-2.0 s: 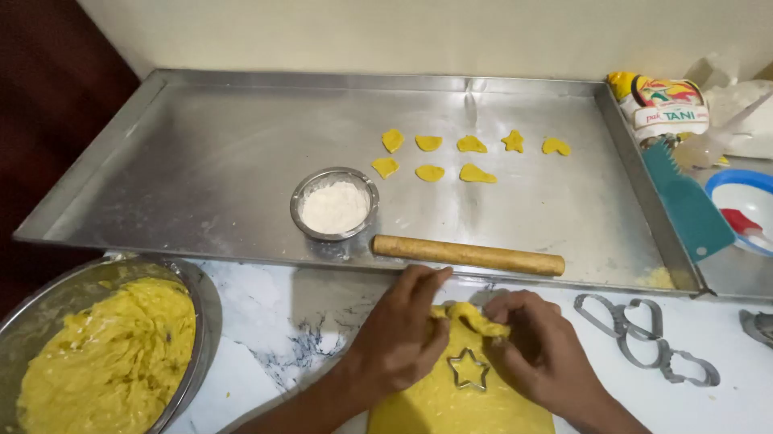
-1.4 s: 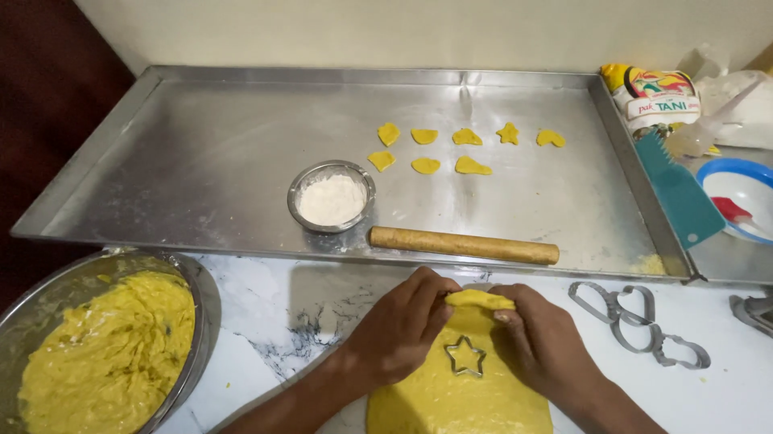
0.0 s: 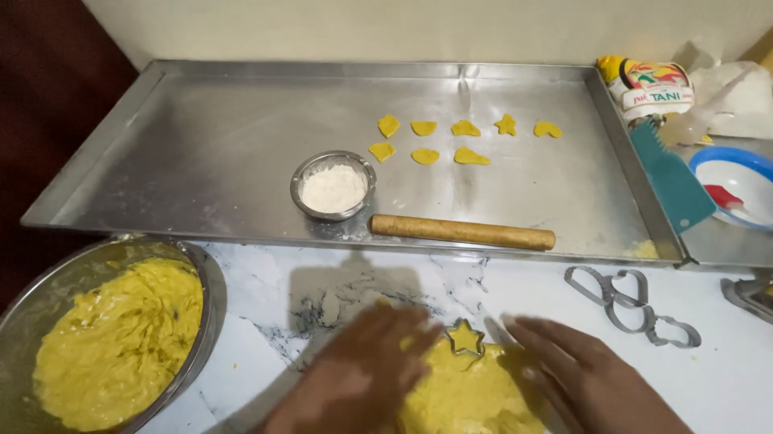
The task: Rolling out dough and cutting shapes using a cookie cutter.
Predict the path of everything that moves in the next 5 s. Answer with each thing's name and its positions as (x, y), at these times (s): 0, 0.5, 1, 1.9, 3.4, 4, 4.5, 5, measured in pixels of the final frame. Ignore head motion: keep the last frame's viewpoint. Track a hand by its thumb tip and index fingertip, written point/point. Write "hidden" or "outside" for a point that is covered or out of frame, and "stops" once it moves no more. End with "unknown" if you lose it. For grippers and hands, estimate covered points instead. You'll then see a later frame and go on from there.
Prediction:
yellow dough portion: (465, 392) (453, 396) (443, 394) (410, 420) (458, 410) (487, 405) (498, 409) (502, 405)
left hand: (427, 370)/(432, 332) (414, 349)/(413, 330) (409, 360)/(412, 340) (413, 400)/(407, 383) (401, 354)/(387, 354) (394, 346)/(382, 346) (378, 318)/(368, 319) (381, 320)/(370, 322)
right hand: (524, 376)/(514, 335) (522, 389)/(523, 355) (512, 427)/(502, 396) (415, 402)/(411, 331) (440, 422)/(440, 396) (410, 423)/(395, 386) (410, 420)/(416, 402) outside/(419, 404)

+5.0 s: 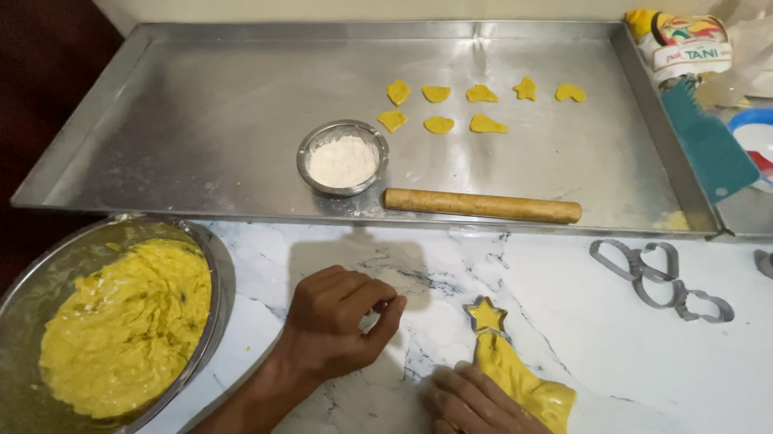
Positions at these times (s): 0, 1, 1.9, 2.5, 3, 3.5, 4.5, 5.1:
yellow dough portion: (519, 383) (524, 384) (587, 406) (462, 376) (432, 376) (496, 406) (366, 336) (414, 385)
left hand: (399, 300)/(387, 303) (403, 303)/(393, 305) (405, 305)/(395, 306) (394, 292)/(383, 295) (374, 274)/(366, 281) (371, 271)/(360, 281) (305, 232)/(301, 247) (312, 235)/(307, 253)
right hand: (443, 414)/(434, 382) (526, 398)/(535, 396) (570, 408)/(596, 376) (432, 402)/(429, 371) (415, 410)/(397, 365) (476, 413)/(471, 395) (337, 313)/(324, 280) (396, 421)/(388, 371)

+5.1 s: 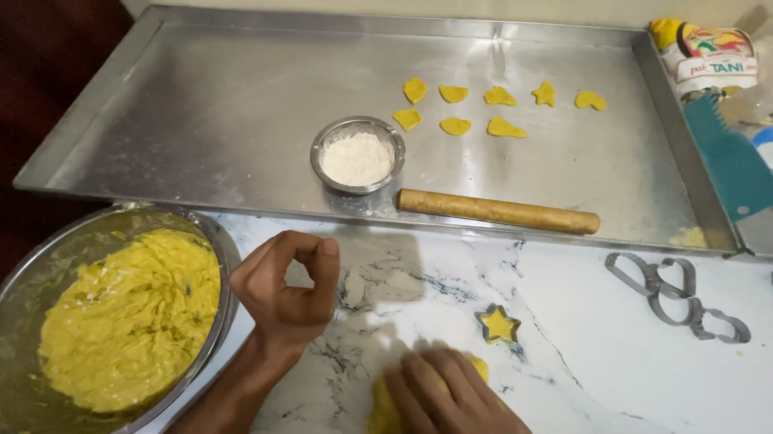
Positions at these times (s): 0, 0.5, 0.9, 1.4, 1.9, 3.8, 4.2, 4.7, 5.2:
yellow dough portion: (423, 392) (454, 402) (410, 324) (402, 325) (438, 329) (434, 321) stops
star-shaped metal cookie cutter: (498, 324) (498, 324) (498, 324) (498, 324) (496, 326) (598, 293) stops
blue plastic dough scraper: (738, 178) (738, 178) (738, 178) (738, 178) (738, 178) hidden (534, 259) (532, 266) (532, 273)
left hand: (328, 236)/(320, 254) (345, 244)/(333, 268) (340, 244)/(331, 262) (374, 272)/(359, 255) (463, 350)/(463, 282) (453, 364)/(449, 276) (450, 365)/(444, 279) (453, 362)/(446, 281) (454, 359)/(445, 281)
right hand: (402, 428)/(396, 376) (413, 433)/(393, 405) (388, 373)/(374, 319) (395, 344)/(376, 286) (501, 355)/(486, 304) unknown

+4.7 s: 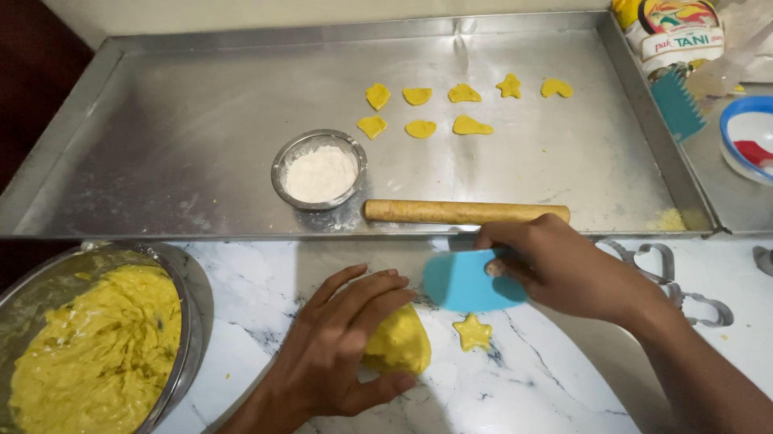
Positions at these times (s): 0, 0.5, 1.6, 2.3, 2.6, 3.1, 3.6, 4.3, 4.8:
yellow dough portion: (399, 340) (397, 340) (397, 340) (397, 339) (395, 341) (395, 336) (391, 321) stops
blue plastic dough scraper: (476, 281) (476, 287) (473, 295) (462, 295) (463, 297) (562, 76) (535, 77) (527, 64) (587, 46)
star-shaped dough cutout: (472, 332) (472, 332) (472, 332) (471, 337) (471, 338) (553, 122) (529, 124) stops
left hand: (418, 379)/(408, 295) (418, 376)/(408, 295) (418, 375)/(406, 297) (420, 374)/(405, 297) (419, 373)/(405, 294) (368, 324)/(368, 288) (332, 273)/(339, 285) (333, 266)/(340, 279) (343, 265)/(342, 276)
right hand: (487, 270)/(475, 250) (488, 278)/(480, 262) (496, 301)/(468, 269) (470, 340)/(461, 272) (472, 337)/(464, 271) (561, 121)/(574, 60) (541, 117)/(539, 66) (545, 79)/(535, 68) (607, 66)/(606, 50)

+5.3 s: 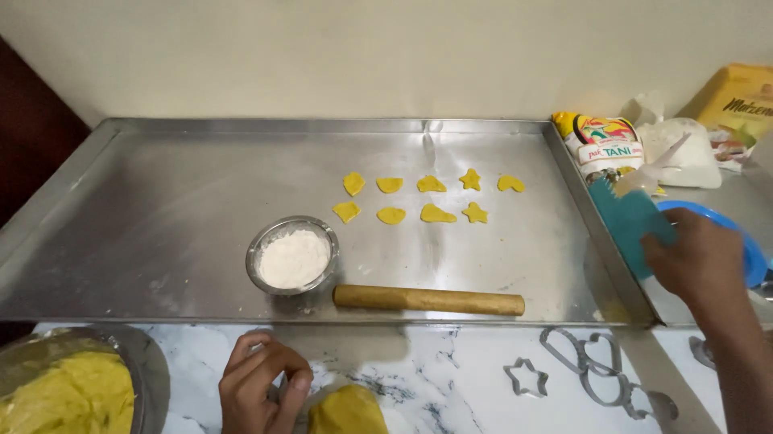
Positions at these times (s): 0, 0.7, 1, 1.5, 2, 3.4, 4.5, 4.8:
yellow dough portion: (347, 412) (347, 412) outside (480, 407) hidden outside outside outside
blue plastic dough scraper: (640, 233) (639, 258) stops
left hand: (303, 367)/(299, 376) (266, 360)/(266, 375) (247, 360)/(254, 377) (261, 368)/(267, 384) (302, 374)/(300, 389) (241, 355)/(258, 380) (240, 353)/(256, 375) (196, 358)/(224, 370)
right hand: (647, 239)/(663, 227) (387, 376)/(386, 317) outside outside/(431, 381) outside/(372, 407) outside outside/(291, 409) (239, 432)/(248, 369)

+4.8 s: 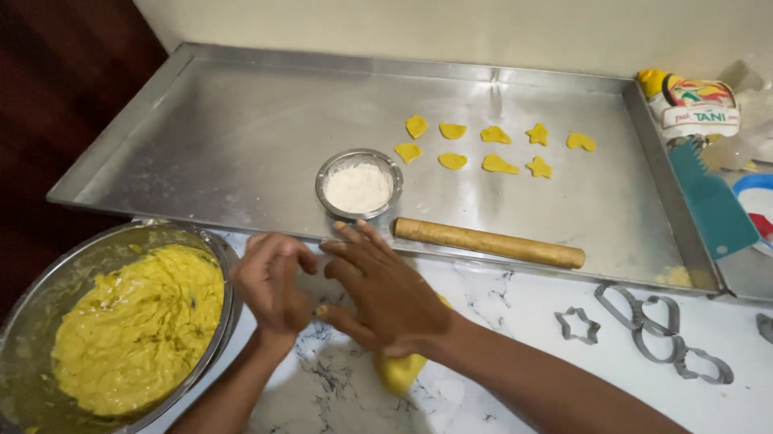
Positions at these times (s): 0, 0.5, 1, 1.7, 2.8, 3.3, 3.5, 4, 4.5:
yellow dough portion: (405, 362) (408, 382) (517, 397) (410, 348) (518, 370) (527, 369) (504, 373) (501, 392) (499, 410)
left hand: (293, 243)/(310, 261) (283, 244)/(304, 258) (308, 247)/(317, 272) (306, 246)/(316, 269) (376, 263)/(359, 283) (382, 264)/(366, 283) (379, 265)/(368, 279) (382, 282)/(373, 294) (420, 317)/(407, 317)
right hand: (321, 314)/(327, 267) (393, 412)/(355, 334) outside/(508, 430) (344, 341)/(325, 269) outside/(466, 402) (537, 321)/(519, 333) (485, 358)/(490, 357) (460, 371)/(449, 354) (487, 397)/(489, 385)

